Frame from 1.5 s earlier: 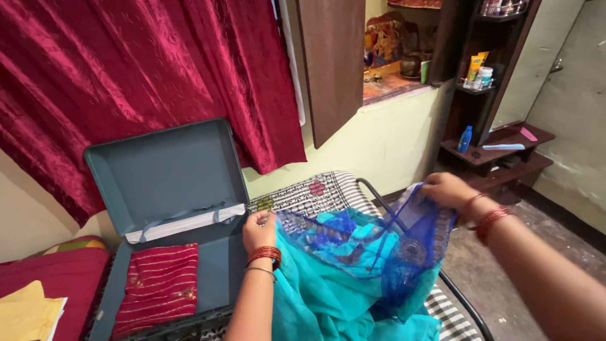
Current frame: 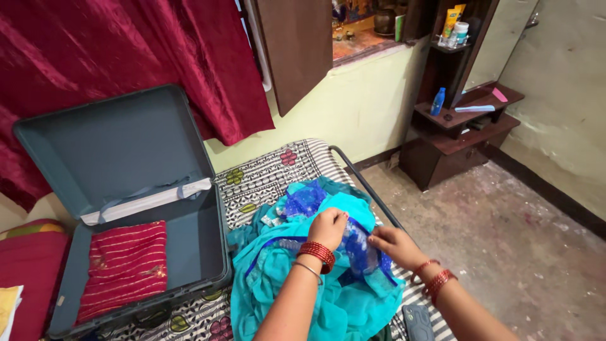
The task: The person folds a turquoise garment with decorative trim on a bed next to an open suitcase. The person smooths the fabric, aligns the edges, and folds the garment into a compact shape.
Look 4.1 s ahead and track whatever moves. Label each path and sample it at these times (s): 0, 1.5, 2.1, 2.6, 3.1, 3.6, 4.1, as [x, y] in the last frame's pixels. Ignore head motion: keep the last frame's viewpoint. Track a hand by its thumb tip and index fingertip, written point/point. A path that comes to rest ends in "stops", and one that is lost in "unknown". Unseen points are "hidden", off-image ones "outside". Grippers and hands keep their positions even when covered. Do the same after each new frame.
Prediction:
turquoise garment with blue embroidered trim: [317, 273] [312, 267] [314, 275] [313, 274] [313, 270] [310, 260] [308, 261]
left hand: [347, 213]/[344, 218] [340, 240]/[338, 237] [352, 258]/[351, 253] [350, 257]/[354, 253] [348, 256]/[352, 252] [346, 255]/[348, 253] [343, 255]/[346, 252]
right hand: [371, 241]/[371, 242] [369, 230]/[369, 236] [362, 235]/[363, 244] [358, 233]/[357, 242] [356, 232]/[356, 241] [354, 232]/[354, 240] [349, 232]/[350, 240]

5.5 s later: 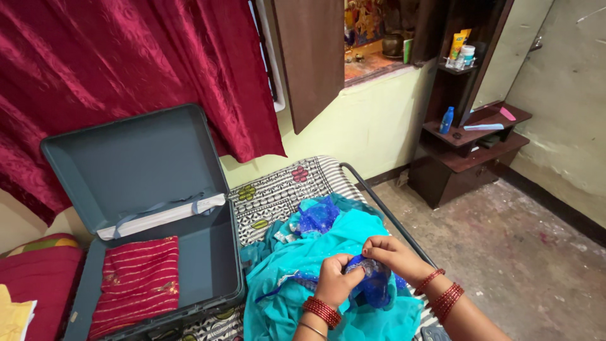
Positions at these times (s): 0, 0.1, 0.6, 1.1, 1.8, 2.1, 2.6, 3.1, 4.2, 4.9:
turquoise garment with blue embroidered trim: [329, 277] [330, 277] [327, 277] [316, 279] [322, 289] [327, 282] [345, 280] [372, 226] [324, 270] [332, 282]
left hand: [363, 269]/[363, 268] [363, 269]/[363, 269] [357, 274]/[358, 272] [336, 282]/[337, 280] [325, 274]/[326, 278] [322, 273]/[321, 277] [288, 253]/[292, 256] [264, 208]/[270, 206] [357, 279]/[350, 267] [391, 273]/[387, 271]
right hand: [366, 251]/[367, 260] [365, 252]/[367, 260] [360, 256]/[361, 264] [346, 274]/[344, 280] [377, 331]/[376, 322] [371, 331]/[371, 310] [403, 256]/[398, 259] [546, 44]/[526, 52] [372, 271]/[380, 267] [399, 289]/[403, 282]

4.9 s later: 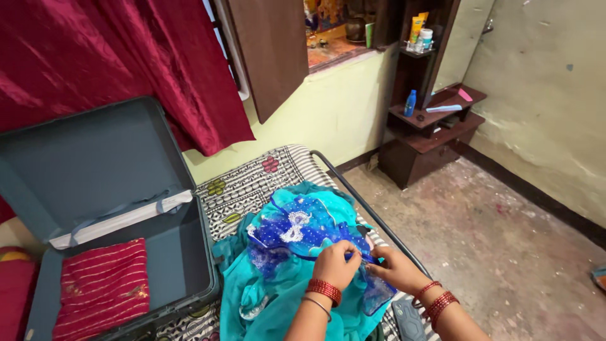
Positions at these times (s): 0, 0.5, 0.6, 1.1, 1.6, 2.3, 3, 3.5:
turquoise garment with blue embroidered trim: [303, 267] [302, 267] [302, 269] [301, 262] [314, 253] [324, 229] [301, 282] [293, 296]
left hand: [358, 254]/[354, 252] [337, 236]/[338, 239] [320, 229]/[322, 230] [258, 216]/[261, 217] [261, 218]/[265, 219] [240, 166]/[237, 166] [255, 338]/[243, 326] [302, 301]/[298, 291]
right hand: [367, 268]/[371, 261] [364, 276]/[371, 272] [366, 279]/[373, 275] [381, 266]/[385, 263] [449, 168]/[447, 171] [386, 101]/[385, 107] [363, 270]/[362, 273] [359, 297]/[357, 290]

